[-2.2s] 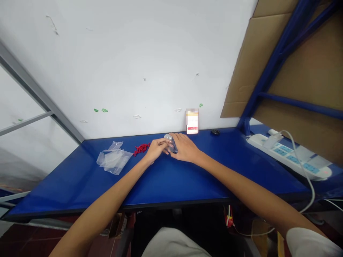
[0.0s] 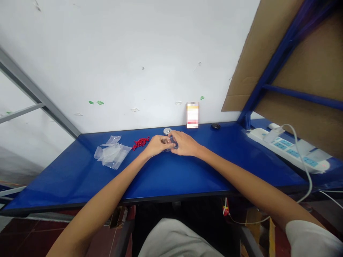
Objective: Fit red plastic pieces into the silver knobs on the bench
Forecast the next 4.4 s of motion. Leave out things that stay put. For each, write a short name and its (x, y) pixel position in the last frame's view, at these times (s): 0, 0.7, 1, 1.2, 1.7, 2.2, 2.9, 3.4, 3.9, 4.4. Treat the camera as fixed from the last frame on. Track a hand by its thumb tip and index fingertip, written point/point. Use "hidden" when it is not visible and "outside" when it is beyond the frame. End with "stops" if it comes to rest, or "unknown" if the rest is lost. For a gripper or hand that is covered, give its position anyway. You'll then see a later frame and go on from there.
small clear zip bag: (173, 143) (171, 144) (172, 143) (173, 144) (174, 139) (173, 141) (183, 134) (184, 137) (184, 137) (188, 142)
round silver knob: (167, 131) (167, 131) (167, 131) (167, 131) (167, 131) (167, 131) (168, 131) (167, 129) (166, 134) (165, 141)
left hand: (175, 145)/(169, 148) (175, 148)/(169, 149) (173, 142)/(166, 148) (172, 141)/(165, 149) (150, 129)/(148, 134) (131, 143)/(138, 141) (169, 135)/(171, 130) (165, 130)/(166, 130) (160, 129)/(161, 129) (164, 139)/(163, 139)
right hand: (173, 148)/(169, 139) (169, 156)/(164, 136) (170, 150)/(167, 140) (171, 147)/(170, 140) (175, 144)/(174, 137) (174, 146)/(174, 140) (182, 139)/(181, 133) (182, 143)/(181, 137) (182, 144)/(182, 137) (173, 144)/(172, 133)

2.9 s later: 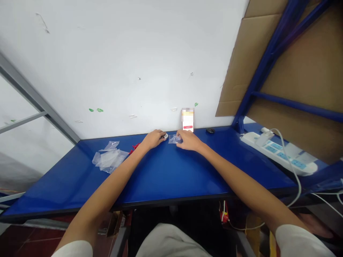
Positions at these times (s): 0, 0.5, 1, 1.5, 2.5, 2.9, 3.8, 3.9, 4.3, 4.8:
small clear zip bag: (175, 139) (176, 142) (176, 142) (176, 148) stops
round silver knob: (165, 136) (164, 134) (162, 139) (160, 146) (170, 137) (169, 137) (166, 140) (165, 140) (163, 142) (164, 142)
small red plastic piece: hidden hidden hidden hidden hidden (149, 138) (158, 137) (161, 138) (161, 142) (163, 142)
left hand: (166, 140)/(168, 135) (162, 135)/(163, 135) (157, 135)/(159, 135) (161, 144)/(160, 144) (131, 147)/(133, 146) (148, 139)/(151, 138) (159, 138)/(162, 136) (161, 139)/(163, 138) (161, 142)/(163, 142) (162, 143)/(162, 143)
right hand: (178, 144)/(177, 138) (178, 148)/(178, 142) (178, 148)/(179, 142) (169, 149)/(168, 138) (172, 137)/(173, 139) (170, 138)/(171, 140) (166, 138)/(168, 142) (165, 139)/(167, 142) (163, 143)/(162, 142) (165, 142)/(162, 142)

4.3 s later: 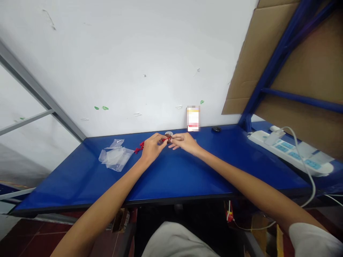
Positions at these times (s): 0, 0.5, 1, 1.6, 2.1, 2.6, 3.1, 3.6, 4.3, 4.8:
small clear zip bag: (186, 145) (186, 145) (186, 145) (186, 145) (186, 145) (186, 147) (185, 150) stops
round silver knob: (169, 140) (170, 140) (170, 140) (171, 144) (169, 141) (172, 146) stops
left hand: (166, 140)/(168, 140) (167, 141)/(167, 141) (170, 140)/(170, 141) (172, 145)/(173, 144) (169, 139)/(168, 141) (174, 146)/(172, 142) stops
right hand: (168, 141)/(167, 140) (170, 140)/(167, 140) (172, 140)/(170, 141) (173, 142)/(172, 143) (189, 136)/(186, 136) (180, 150)/(177, 148) (179, 146)/(177, 149) (178, 150)/(176, 149) stops

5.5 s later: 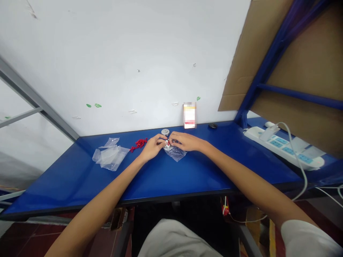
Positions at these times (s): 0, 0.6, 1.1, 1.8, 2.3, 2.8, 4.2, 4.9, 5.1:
small clear zip bag: (175, 151) (174, 150) (176, 150) (176, 150) (176, 151) (176, 152) (167, 144) (173, 143) (175, 144)
round silver knob: (167, 145) (166, 142) (166, 142) (167, 142) (166, 143) (168, 146) (170, 147) (174, 146) (175, 148)
small red plastic piece: (168, 142) (164, 143) (164, 143) (167, 141) hidden hidden (169, 147) (173, 146) (175, 148)
left hand: (168, 142)/(168, 139) (164, 138)/(165, 137) (164, 138)/(165, 138) (165, 141)/(163, 140) (166, 140)/(164, 142) (170, 142)/(171, 144) (162, 135)/(162, 138) (155, 133)/(158, 133) (146, 131)/(147, 133)
right hand: (173, 144)/(171, 145) (173, 141)/(172, 143) (174, 141)/(173, 143) (174, 142)/(173, 144) (172, 142)/(171, 144) (171, 144)/(169, 145) (169, 138)/(164, 142) (170, 136)/(170, 142) (173, 136)/(172, 140)

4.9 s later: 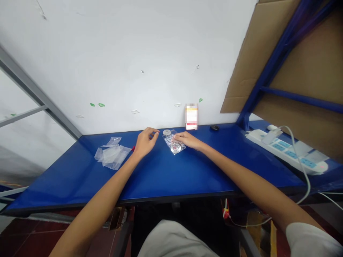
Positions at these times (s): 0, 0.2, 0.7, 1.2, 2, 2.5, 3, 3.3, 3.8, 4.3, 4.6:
small clear zip bag: hidden hidden hidden hidden hidden (114, 155) (117, 154) (123, 155) (145, 145) (154, 141) (149, 145)
left hand: (158, 133)/(160, 133) (148, 131)/(149, 133) (136, 146)/(136, 147) (136, 147)/(137, 146) (128, 127)/(129, 125) (121, 126)/(123, 124) (125, 126)/(127, 125) (129, 128)/(131, 127) (142, 145)/(145, 146) (137, 146)/(139, 146) (143, 138)/(144, 138)
right hand: (172, 137)/(172, 143) (175, 137)/(174, 141) (177, 134)/(175, 132) (177, 134)/(174, 135) (165, 147)/(161, 147) (125, 157)/(125, 157) (134, 153)/(133, 156) (138, 157)/(138, 158) (162, 145)/(158, 146) (169, 144)/(163, 145) (164, 149)/(157, 148)

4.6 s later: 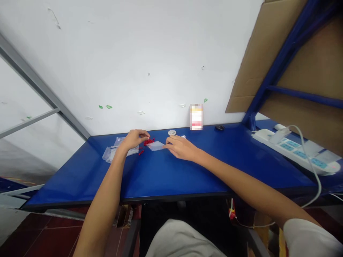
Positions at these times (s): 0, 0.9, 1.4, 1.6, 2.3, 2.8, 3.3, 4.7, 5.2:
small clear zip bag: (156, 146) (130, 149) stops
round silver knob: (172, 132) (172, 132) (172, 132) (172, 132) (172, 132) (176, 124) (176, 138) (172, 142) (171, 142)
small red plastic piece: (148, 137) (127, 118) (126, 118) (135, 119) (153, 129) (161, 131) (172, 138) (169, 140) hidden
left hand: (149, 138)/(150, 139) (127, 120)/(128, 119) (127, 119)/(128, 118) (136, 121)/(137, 120) (153, 130)/(155, 130) (162, 133)/(163, 133) (174, 140)/(173, 138) (171, 142)/(170, 142) (171, 140)/(171, 140)
right hand: (169, 149)/(163, 148) (141, 146)/(137, 148) (135, 150)/(129, 145) (159, 133)/(157, 129) (175, 135)/(172, 133) (177, 123)/(175, 123) (177, 136)/(175, 135) (172, 149)/(167, 136) (175, 150)/(168, 136)

